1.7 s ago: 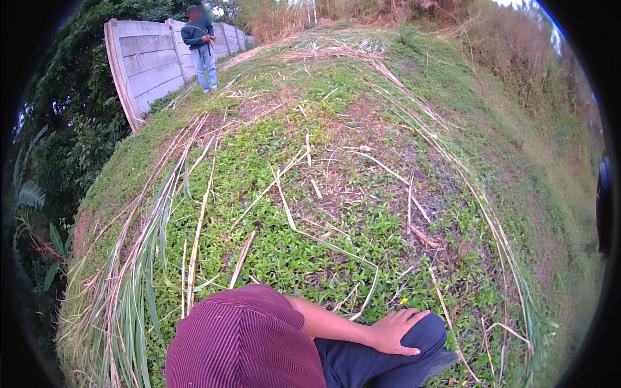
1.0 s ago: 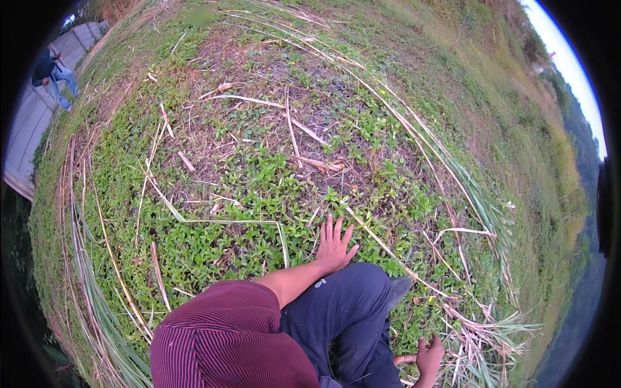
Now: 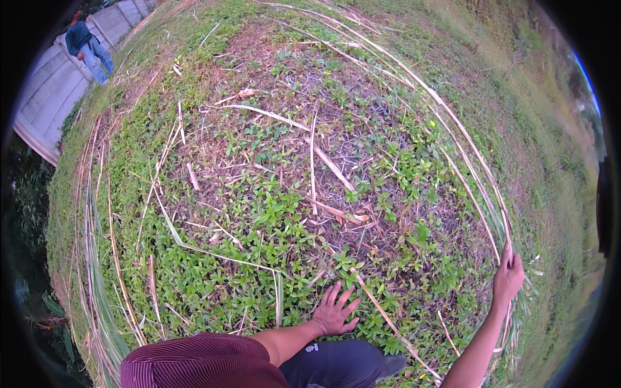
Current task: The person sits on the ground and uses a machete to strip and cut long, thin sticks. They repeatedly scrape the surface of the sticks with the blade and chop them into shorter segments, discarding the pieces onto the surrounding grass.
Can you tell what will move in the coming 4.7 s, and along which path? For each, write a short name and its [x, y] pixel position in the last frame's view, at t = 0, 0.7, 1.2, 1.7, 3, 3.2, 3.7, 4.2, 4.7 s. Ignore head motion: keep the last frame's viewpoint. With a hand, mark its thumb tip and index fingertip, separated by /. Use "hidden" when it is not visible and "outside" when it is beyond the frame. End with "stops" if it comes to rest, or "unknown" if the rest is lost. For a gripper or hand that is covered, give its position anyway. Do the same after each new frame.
long thin cane stalk: [460, 129] [411, 377] outside outside [437, 378] outside [429, 360] [425, 349] [418, 335]
machete with wooden handle: outside outside outside outside outside outside outside outside [425, 387]
left hand: [358, 319]/[360, 298] [371, 308]/[365, 287] [389, 378]/[396, 360] outside/[435, 372] [425, 330]/[430, 328] [427, 347]/[434, 344] [420, 326]/[418, 322] [415, 317]/[413, 312] [411, 310]/[408, 304]
right hand: [508, 248]/[506, 266] outside unknown

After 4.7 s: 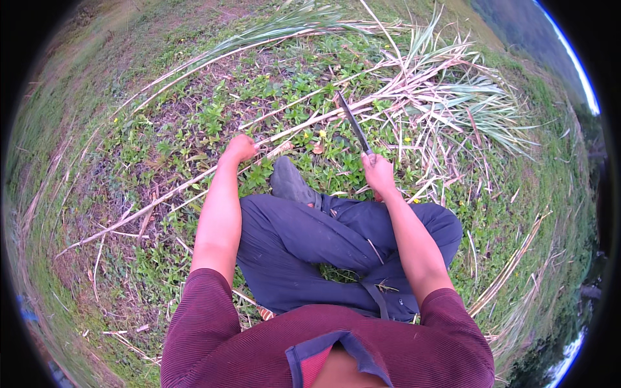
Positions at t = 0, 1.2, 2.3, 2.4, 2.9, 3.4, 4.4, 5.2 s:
long thin cane stalk: [247, 149] [222, 130] hidden hidden [239, 161] [223, 199] [258, 225] [279, 230]
machete with wooden handle: [356, 129] [403, 138] [380, 129] [397, 119] [389, 127] [268, 199] [316, 154] [238, 208]
left hand: [258, 147]/[254, 149] [301, 111]/[302, 106] unknown
right hand: [364, 154]/[371, 163] [391, 150]/[390, 161] [375, 140]/[372, 151] [387, 138]/[381, 148] [377, 182]/[383, 175] [306, 252]/[313, 232] [340, 213]/[344, 189] [298, 269]/[299, 244]

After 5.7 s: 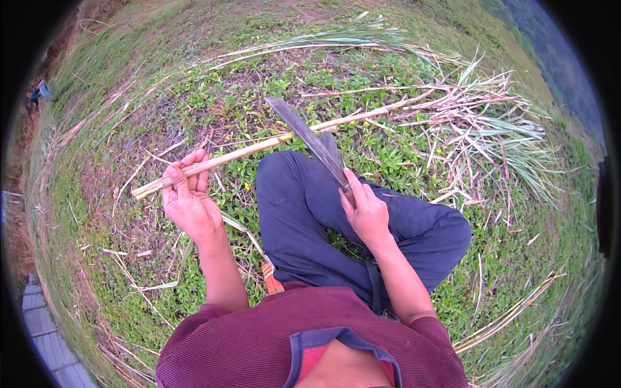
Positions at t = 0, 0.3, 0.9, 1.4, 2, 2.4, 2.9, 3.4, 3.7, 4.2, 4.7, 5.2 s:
long thin cane stalk: [301, 134] [301, 134] [306, 138] [320, 165] [329, 156] [326, 149] [331, 146] [317, 154] [316, 148] [315, 150] [311, 160] [313, 162]
machete with wooden handle: [312, 142] [286, 151] [369, 134] [336, 150] [302, 170] [355, 132] [358, 132] [340, 145] [286, 190] [352, 128] [374, 127] [377, 127]
left hand: [171, 168]/[181, 163] [174, 171]/[181, 165] [171, 183]/[180, 178] [215, 227]/[236, 230] [276, 208]/[268, 219] [266, 217]/[257, 228] [258, 218]/[251, 223] [258, 216]/[253, 225] [257, 213]/[251, 212] [251, 220]/[246, 220] [239, 227]/[236, 241] [228, 239]/[225, 255]
right hand: [347, 192]/[352, 168] [326, 200]/[328, 174] [373, 178]/[381, 159] [360, 187]/[361, 164] [337, 210]/[338, 187] [369, 178]/[378, 168] [378, 174]/[388, 170] [355, 186]/[364, 180] [338, 208]/[345, 198] [364, 171]/[373, 166] [372, 165]/[380, 162] [381, 162]/[389, 161]

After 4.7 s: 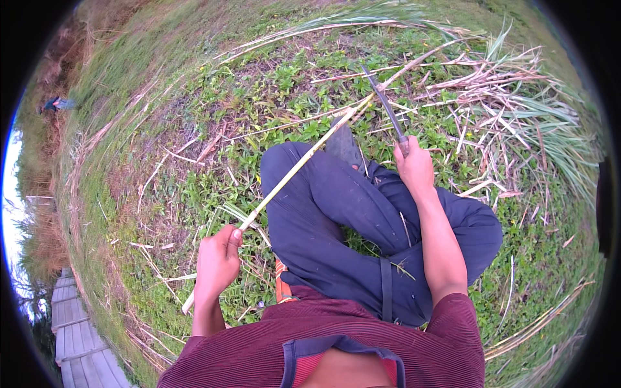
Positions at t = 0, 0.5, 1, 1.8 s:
machete with wooden handle: [388, 109] [392, 109] [393, 107] [360, 117]
left hand: [236, 228]/[235, 242] [225, 240]/[224, 256] [216, 245]/[214, 258] [215, 228]/[209, 235]
right hand: [389, 152]/[398, 148] [399, 149]/[408, 147] [404, 143]/[412, 140] [370, 169]/[380, 161]

